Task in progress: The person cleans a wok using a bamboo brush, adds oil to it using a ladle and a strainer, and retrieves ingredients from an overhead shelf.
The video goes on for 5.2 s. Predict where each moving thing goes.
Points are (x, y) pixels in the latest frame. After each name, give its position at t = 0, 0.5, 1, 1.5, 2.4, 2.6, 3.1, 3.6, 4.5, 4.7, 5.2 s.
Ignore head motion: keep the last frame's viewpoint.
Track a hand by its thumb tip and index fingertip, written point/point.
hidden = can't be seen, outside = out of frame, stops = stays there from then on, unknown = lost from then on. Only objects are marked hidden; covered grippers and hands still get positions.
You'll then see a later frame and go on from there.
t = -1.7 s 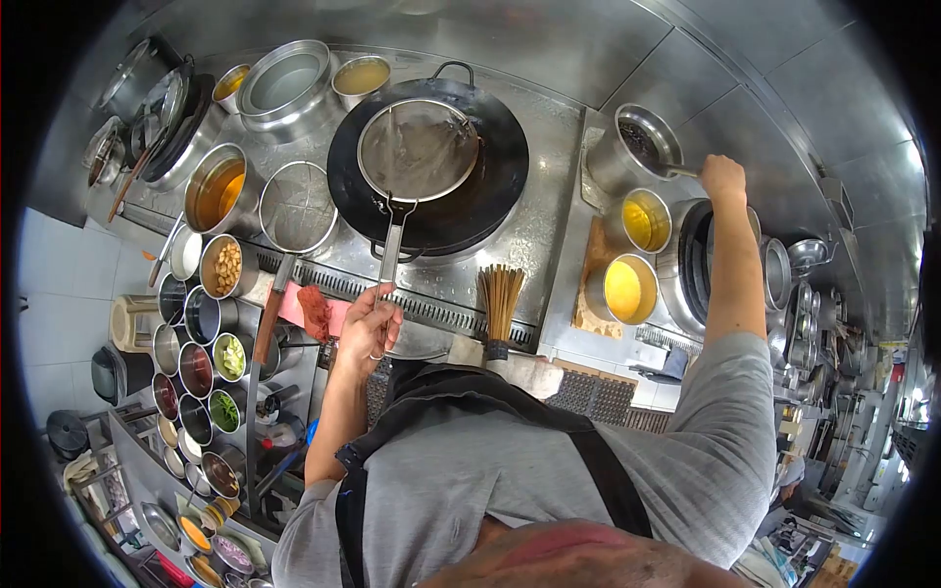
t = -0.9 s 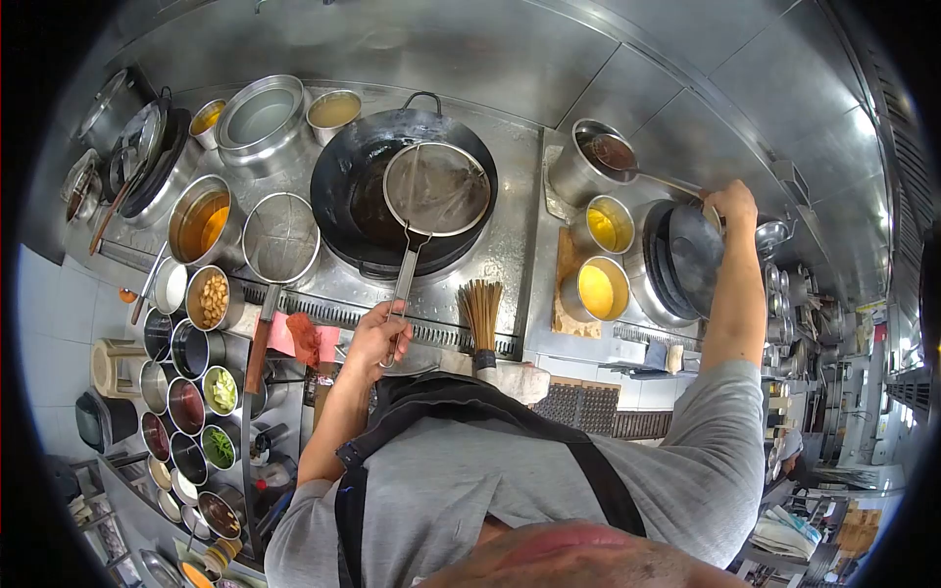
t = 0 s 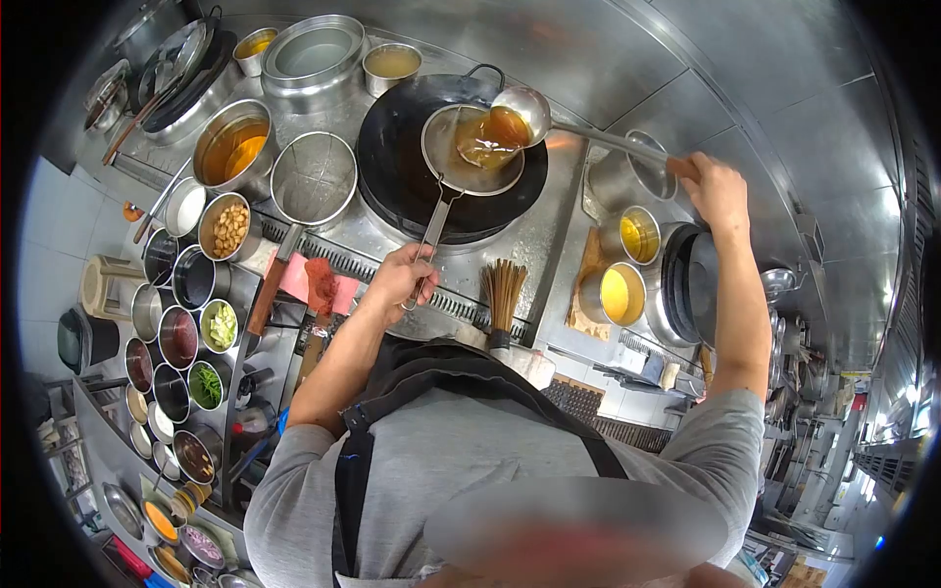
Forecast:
fine mesh strainer with metal handle: (466, 163) (458, 96) (453, 152) (454, 152) (464, 163) (441, 165) (442, 97) (436, 102) (618, 126) (616, 90) (598, 94)
long steel ladle with wooden grip: (573, 129) (683, 118) (671, 182) (673, 197) (592, 142) (548, 124) (673, 140) (533, 296) (523, 300) stops
left hand: (431, 267)/(434, 251) (410, 240)/(416, 222) (415, 272)/(416, 257) (421, 281)/(420, 264) (411, 273)/(417, 257) (392, 275)/(397, 257) (348, 227)/(361, 218) (365, 222)/(376, 216) (427, 288)/(440, 259) (382, 322)/(385, 297) (387, 333)/(382, 310)
right hand: (690, 183)/(692, 163) (764, 180)/(759, 164) (713, 193)/(715, 196) (710, 207)/(724, 205) (700, 211)/(707, 195) (667, 183)/(670, 167) (716, 297)/(730, 275) (523, 399)/(530, 399) (590, 249)/(587, 236) (623, 202)/(623, 195) (627, 190)/(630, 179)

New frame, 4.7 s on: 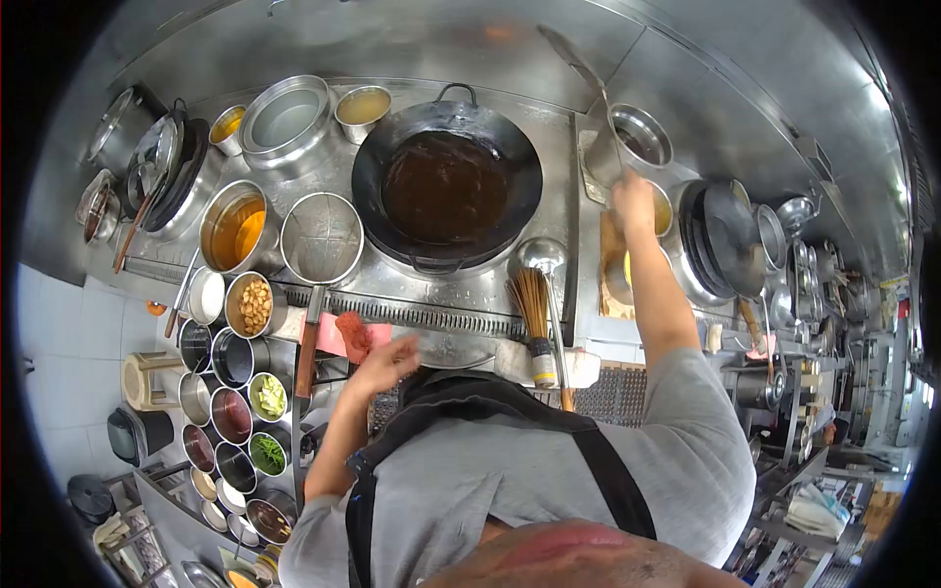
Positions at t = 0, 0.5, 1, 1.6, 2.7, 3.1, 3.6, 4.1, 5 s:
fine mesh strainer with metal handle: (584, 71) (569, 80) (644, 130) stops
long steel ladle with wooden grip: (553, 301) (553, 301) (553, 301) (557, 305) (470, 365) (304, 292) (251, 138) (288, 113) (525, 75)
left hand: (419, 361)/(417, 336) (426, 370)/(417, 348) (422, 360)/(417, 332) (446, 355)/(449, 329) (452, 422)/(448, 409) (364, 366)/(361, 364) (261, 175)/(253, 172) (280, 111)/(277, 116) (528, 85)/(526, 86)
right hand: (620, 183)/(619, 176) (623, 168)/(623, 157) (704, 231)/(703, 238) (567, 391)/(574, 389) (543, 460)/(553, 461) (424, 433)/(419, 418) (582, 393)/(583, 397) (549, 439)/(551, 445) (595, 447)/(594, 453)

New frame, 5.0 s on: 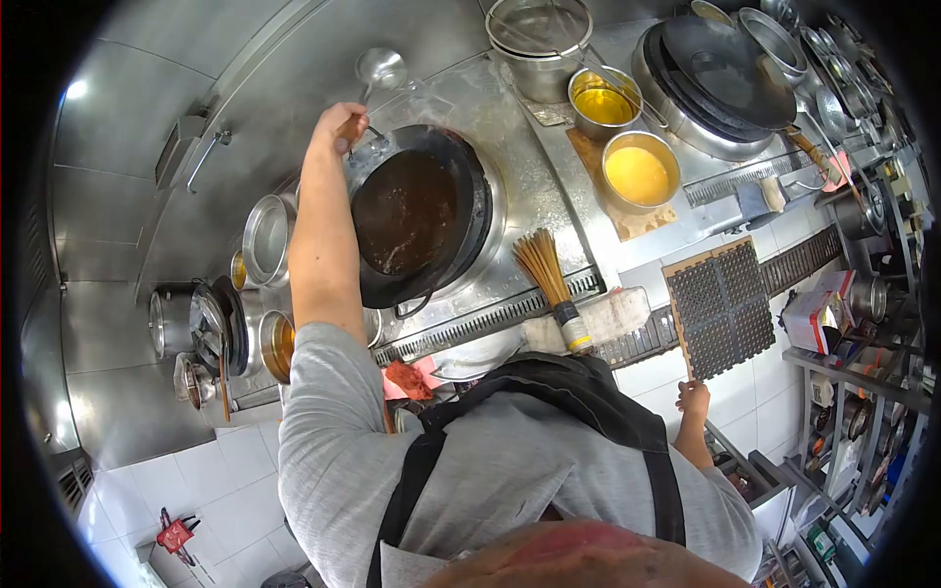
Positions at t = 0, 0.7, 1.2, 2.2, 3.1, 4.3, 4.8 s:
long steel ladle with wooden grip: (368, 91) (534, 207) (559, 253) (519, 283) hidden hidden hidden
left hand: (365, 105)/(363, 109) (549, 259)/(528, 242) (423, 322)/(411, 305) (409, 377)/(386, 361) outside outside outside
right hand: (681, 384)/(683, 389) (592, 308)/(588, 303) (600, 341)/(606, 327) (491, 358)/(489, 354) (477, 518)/(472, 521) outside outside

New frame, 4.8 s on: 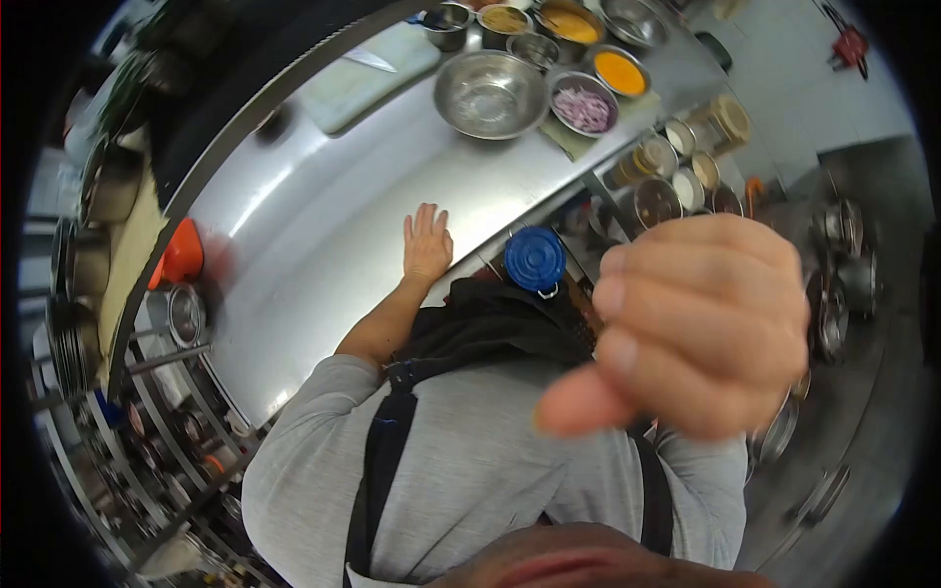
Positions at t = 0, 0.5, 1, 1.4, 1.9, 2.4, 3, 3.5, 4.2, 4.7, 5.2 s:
left hand: (446, 234)/(442, 213) (437, 237)/(431, 216) (440, 240)/(435, 219) (439, 242)/(434, 221) (439, 242)/(434, 220) (438, 241)/(434, 220) (441, 242)/(436, 221) (447, 237)/(445, 214) (527, 298)/(520, 305) (557, 278)/(554, 280) (561, 254)/(555, 241)
right hand: (566, 420)/(631, 348) (576, 322)/(583, 321) (556, 253)/(560, 252) (545, 278)/(552, 277) (558, 285)/(565, 285) (557, 286)/(565, 287) (570, 293)/(577, 294) (583, 310)/(584, 307) (578, 347)/(578, 343) (620, 307)/(620, 304) (642, 298)/(639, 294)

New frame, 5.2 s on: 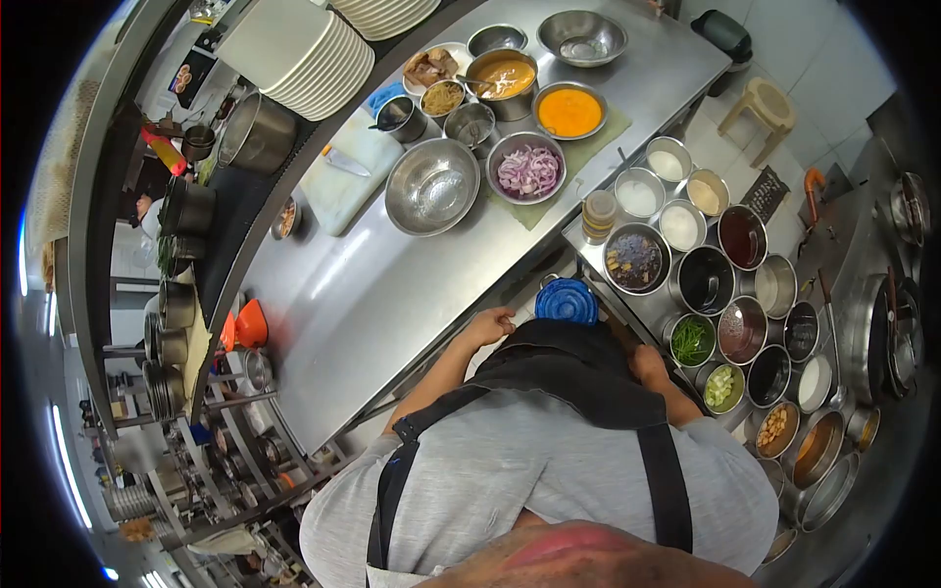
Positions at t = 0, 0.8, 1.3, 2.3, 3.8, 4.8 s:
white plastic basket of pale food pieces: (59, 167) (59, 167) (59, 167) (59, 167) (269, 374) (357, 391)
left hand: (514, 331)/(514, 317) (469, 398)/(466, 401) (492, 358)/(489, 358) (285, 227)/(268, 210) outside/(212, 584) (323, 502)/(313, 502)
right hand: (633, 361)/(634, 356) (613, 338)/(614, 337) (619, 345)/(622, 345) (630, 359)/(633, 361) (176, 376)/(199, 329) (336, 334)/(345, 331)

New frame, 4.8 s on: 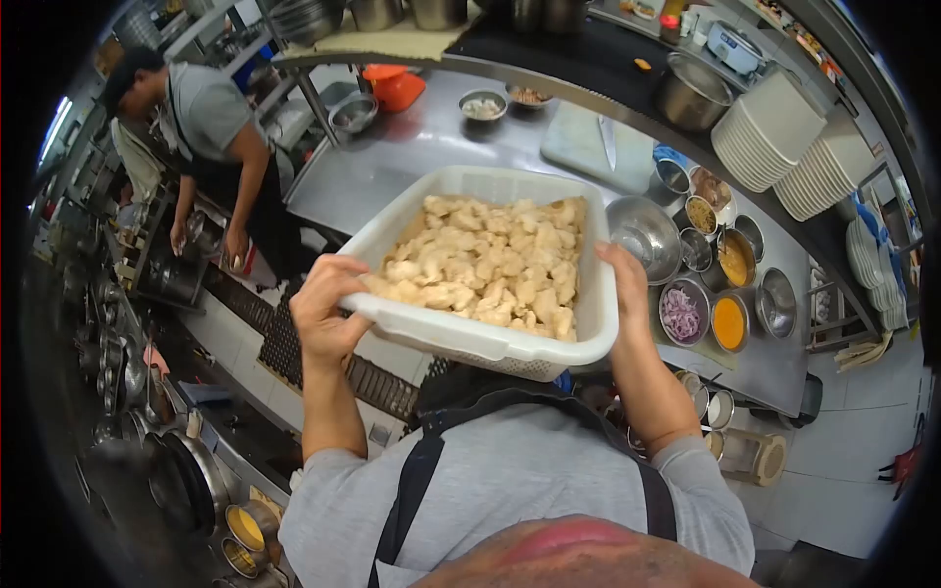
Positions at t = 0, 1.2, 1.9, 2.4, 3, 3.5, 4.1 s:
white plastic basket of pale food pieces: (482, 268) hidden outside hidden hidden hidden hidden
small steel bowl of white food pieces: (482, 107) (482, 107) (482, 107) (482, 107) (515, 177) (548, 260) (597, 471)

